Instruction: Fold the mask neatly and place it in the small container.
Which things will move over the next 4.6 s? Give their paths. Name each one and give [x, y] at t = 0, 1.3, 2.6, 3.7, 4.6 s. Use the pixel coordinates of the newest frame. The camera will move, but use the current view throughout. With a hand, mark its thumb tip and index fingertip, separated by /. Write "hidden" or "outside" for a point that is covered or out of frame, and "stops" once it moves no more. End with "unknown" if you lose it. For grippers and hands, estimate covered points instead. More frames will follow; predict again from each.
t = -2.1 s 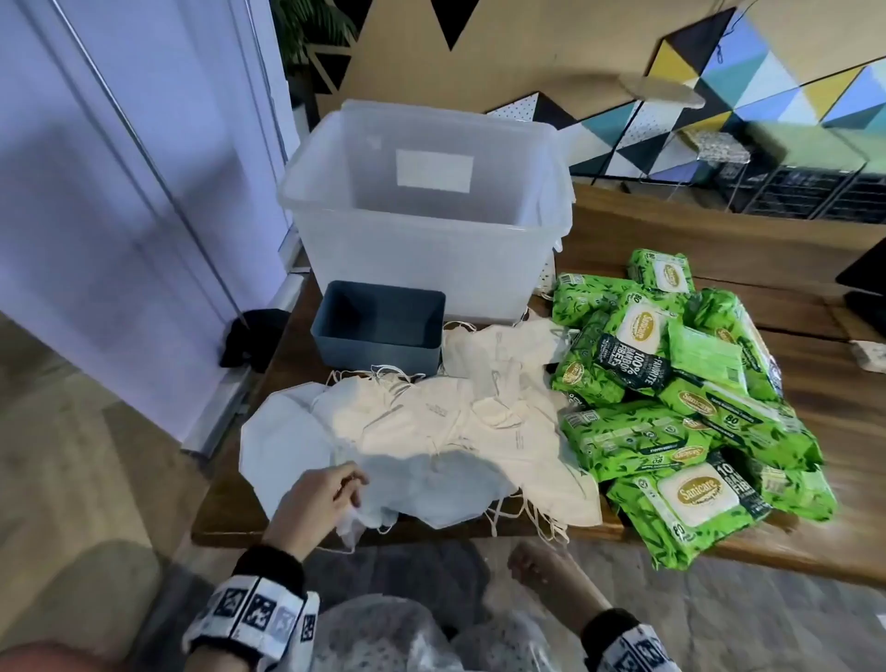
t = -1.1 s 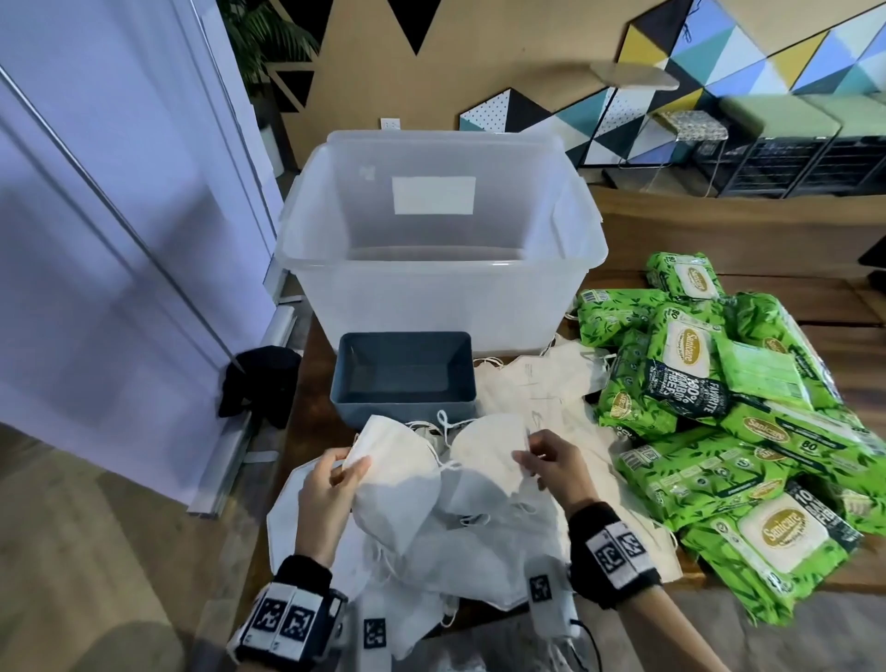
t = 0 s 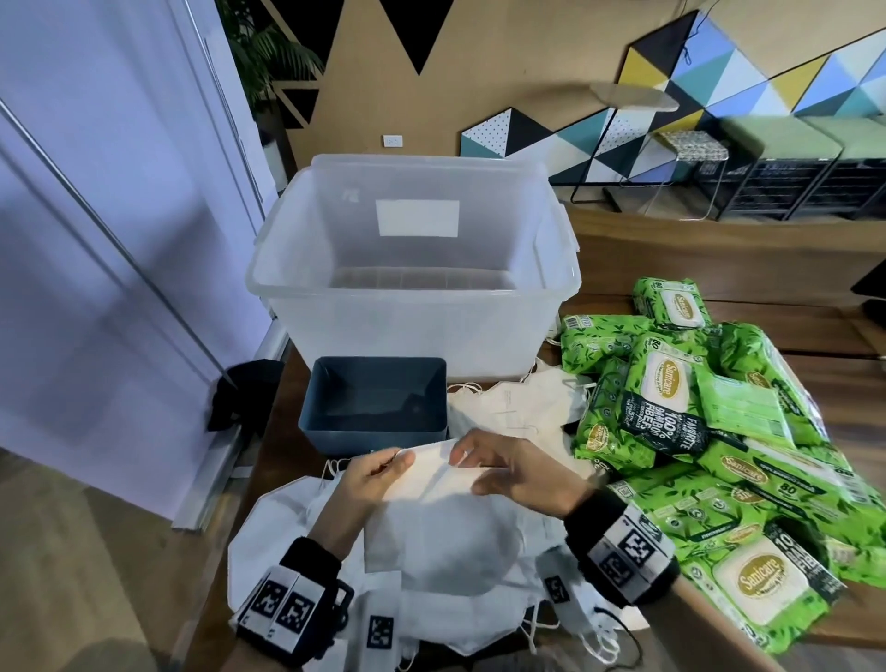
stack of white face masks: [436, 513] [456, 514] [216, 556] [345, 526] [392, 535]
left hand: [414, 454]/[418, 478] [448, 483]/[461, 460] [177, 562]/[191, 541] [318, 522]/[332, 492] [368, 504]/[387, 487]
right hand: [473, 488]/[454, 465] [433, 470]/[419, 433] [373, 526]/[379, 515] [483, 513]/[497, 497] [412, 498]/[393, 479]

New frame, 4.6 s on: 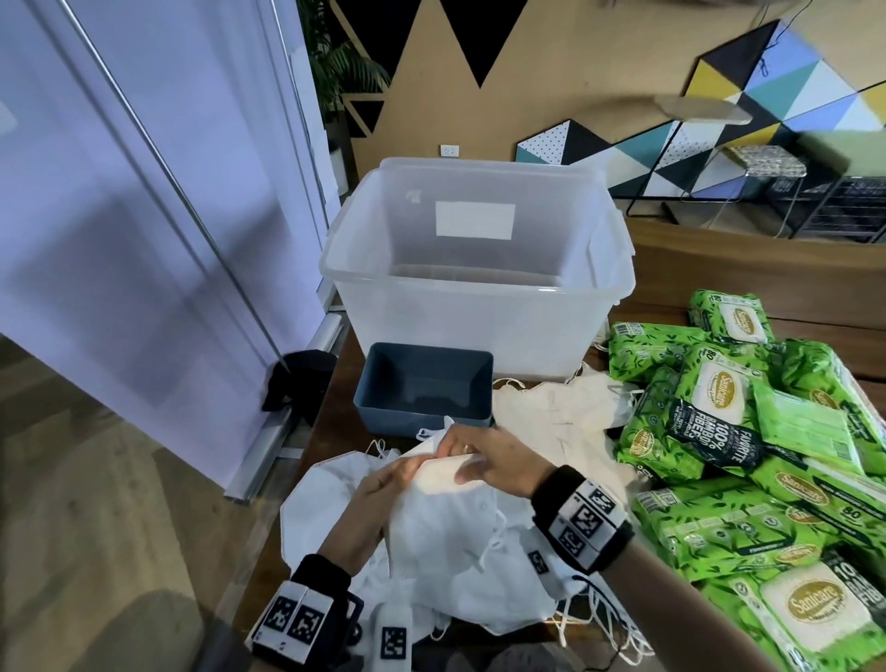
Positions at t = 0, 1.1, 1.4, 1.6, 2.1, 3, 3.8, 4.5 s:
stack of white face masks: [436, 506] [394, 501] [417, 482] [426, 486] [399, 487] [253, 492] [284, 498] [201, 515]
white face mask: hidden [528, 418] [447, 471] [436, 479] hidden hidden hidden hidden
white face mask: hidden hidden hidden hidden hidden [353, 499] [293, 494] hidden
left hand: [417, 473]/[434, 460] [377, 502]/[382, 470] [409, 485]/[412, 456] [404, 479]/[408, 460] [387, 482]/[359, 443] [235, 497]/[226, 460] [266, 494]/[253, 449] [196, 521]/[195, 487]
right hand: [456, 474]/[439, 455] [550, 432]/[573, 423] [456, 511]/[471, 482] [443, 514]/[458, 479] [413, 508]/[421, 490] [377, 476]/[384, 466] [296, 450]/[303, 439] [311, 527]/[319, 464]

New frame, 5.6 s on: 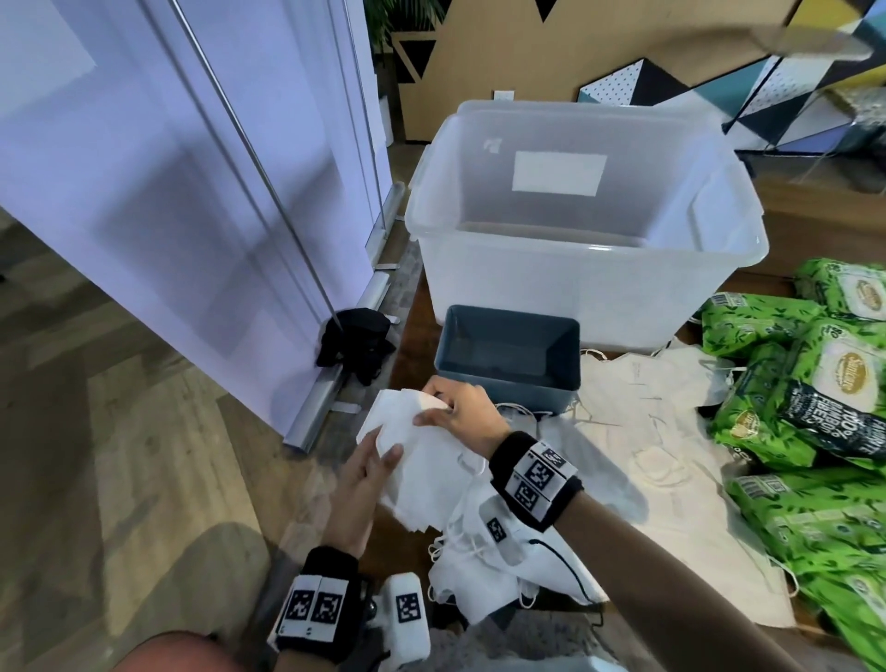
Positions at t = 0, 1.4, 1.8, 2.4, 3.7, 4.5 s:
stack of white face masks: [413, 457] [335, 470] [457, 420] [443, 430] [494, 452] [485, 432]
white face mask: hidden [440, 395] [467, 406] hidden hidden hidden
left hand: [408, 450]/[398, 421] [336, 465]/[322, 440] [440, 412]/[448, 412] [407, 434]/[384, 401] [486, 434]/[487, 428] [449, 425]/[472, 428]
right hand: [410, 416]/[425, 409] [464, 382]/[463, 379] [450, 444]/[443, 431] [439, 491]/[420, 463] [474, 399]/[476, 368] [482, 483]/[470, 480]

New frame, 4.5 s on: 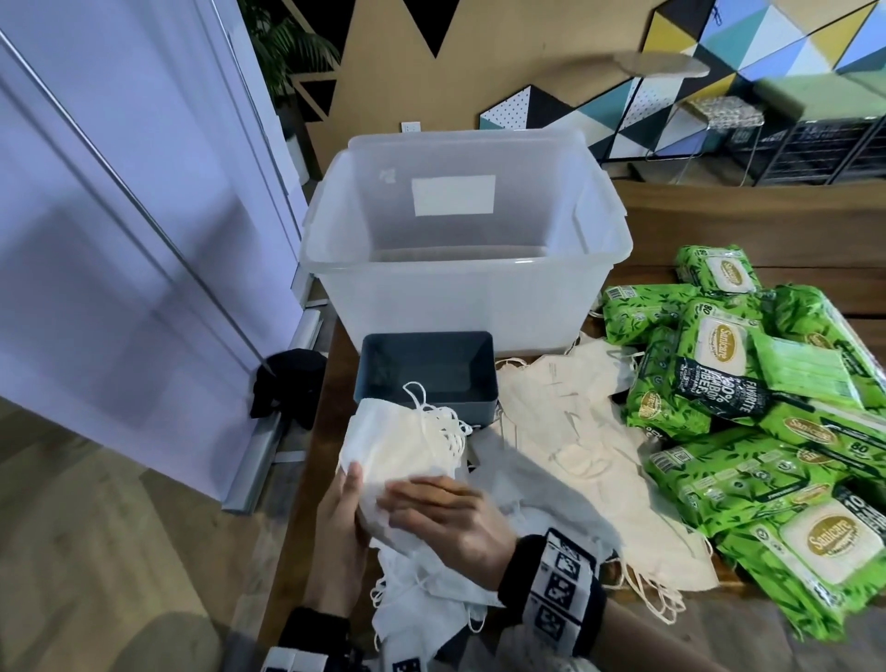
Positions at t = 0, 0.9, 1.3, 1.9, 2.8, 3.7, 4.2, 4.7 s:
stack of white face masks: [401, 460] [266, 487] [256, 489] [263, 475] [245, 483] [250, 493] [253, 496] [281, 474]
left hand: [361, 460]/[391, 458] [237, 494]/[234, 460] [247, 509]/[227, 462] [252, 491]/[232, 447] [231, 506]/[200, 464] [238, 513]/[209, 475] [244, 515]/[219, 475] [275, 489]/[251, 450]
right hand: [402, 514]/[389, 513] [456, 477]/[463, 466] [490, 634]/[472, 575] [421, 581]/[387, 560] [426, 510]/[388, 452] [424, 514]/[393, 452] [439, 488]/[419, 442] [444, 435]/[445, 430]

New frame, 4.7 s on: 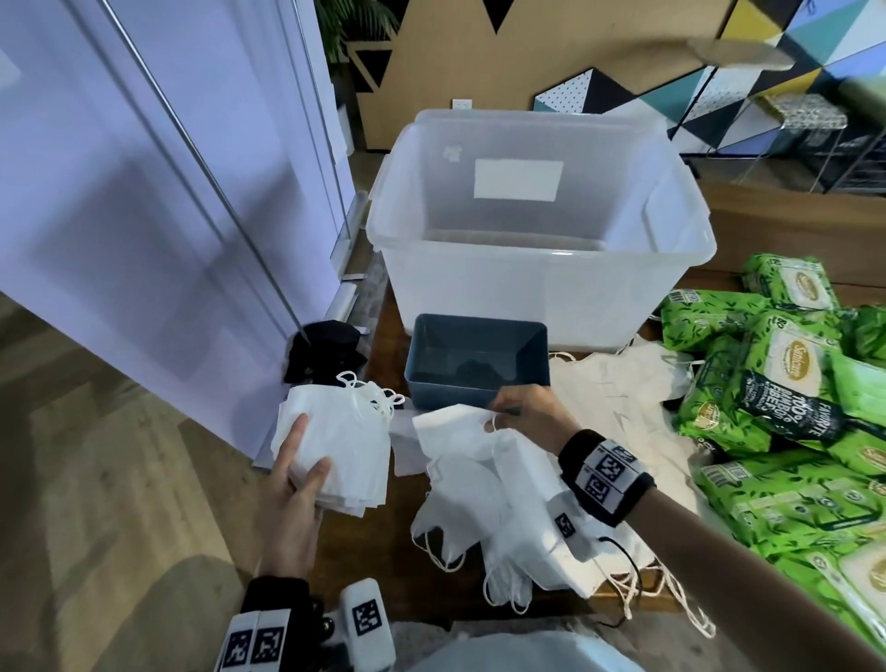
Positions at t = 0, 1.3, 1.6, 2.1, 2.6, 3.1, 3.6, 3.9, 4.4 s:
stack of white face masks: [336, 443] [456, 506] [454, 493] [457, 407] [464, 415] [452, 419] [457, 437] [455, 437] [448, 437]
white face mask: [457, 435] [459, 494] hidden hidden hidden hidden hidden hidden hidden
left hand: [331, 457]/[311, 416] [411, 464]/[437, 456] [443, 476]/[428, 429] [441, 431]/[430, 406] [455, 449]/[445, 418] [459, 434]/[452, 425] [461, 451]/[450, 423] [470, 440]/[442, 411] [459, 445]/[441, 414]
right hand: [495, 423]/[496, 418] [429, 432]/[418, 430] [424, 430]/[413, 408] [457, 456]/[482, 416] [484, 469]/[500, 401] [466, 450]/[493, 386] [485, 399]/[506, 370] [484, 407]/[497, 370] [503, 386]/[511, 348]

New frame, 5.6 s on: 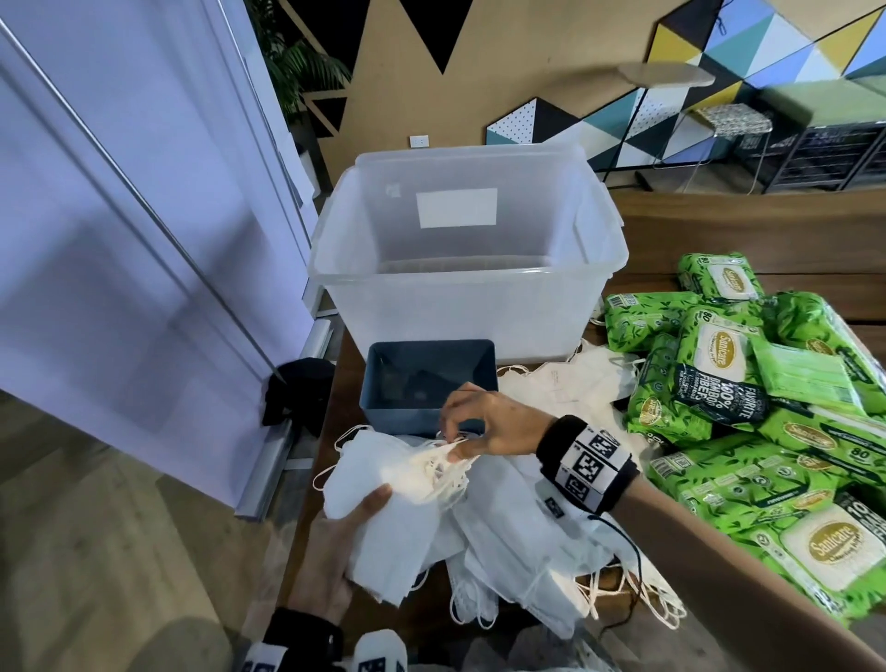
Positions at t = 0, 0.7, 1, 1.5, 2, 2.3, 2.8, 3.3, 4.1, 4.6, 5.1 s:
stack of white face masks: [390, 506] [395, 492] [399, 486] [389, 483] [394, 486] [380, 489] [367, 465] [403, 396] [413, 359] stops
left hand: [394, 483]/[376, 476] [405, 474]/[384, 474] [401, 469]/[386, 470] [385, 463]/[374, 462] [401, 473]/[384, 458] [385, 472]/[367, 462] [364, 453]/[367, 465] [372, 395]/[372, 374] [386, 377]/[387, 353] [389, 376]/[377, 357] [368, 386]/[385, 363]
right hand: [449, 451]/[459, 445] [432, 506]/[420, 523] [412, 464]/[402, 462] [425, 438]/[421, 440] [439, 430]/[449, 430] [428, 426]/[432, 432] [372, 478]/[373, 480] [426, 411]/[423, 395] [445, 373]/[444, 353] [434, 366]/[463, 359] [433, 370]/[433, 370]

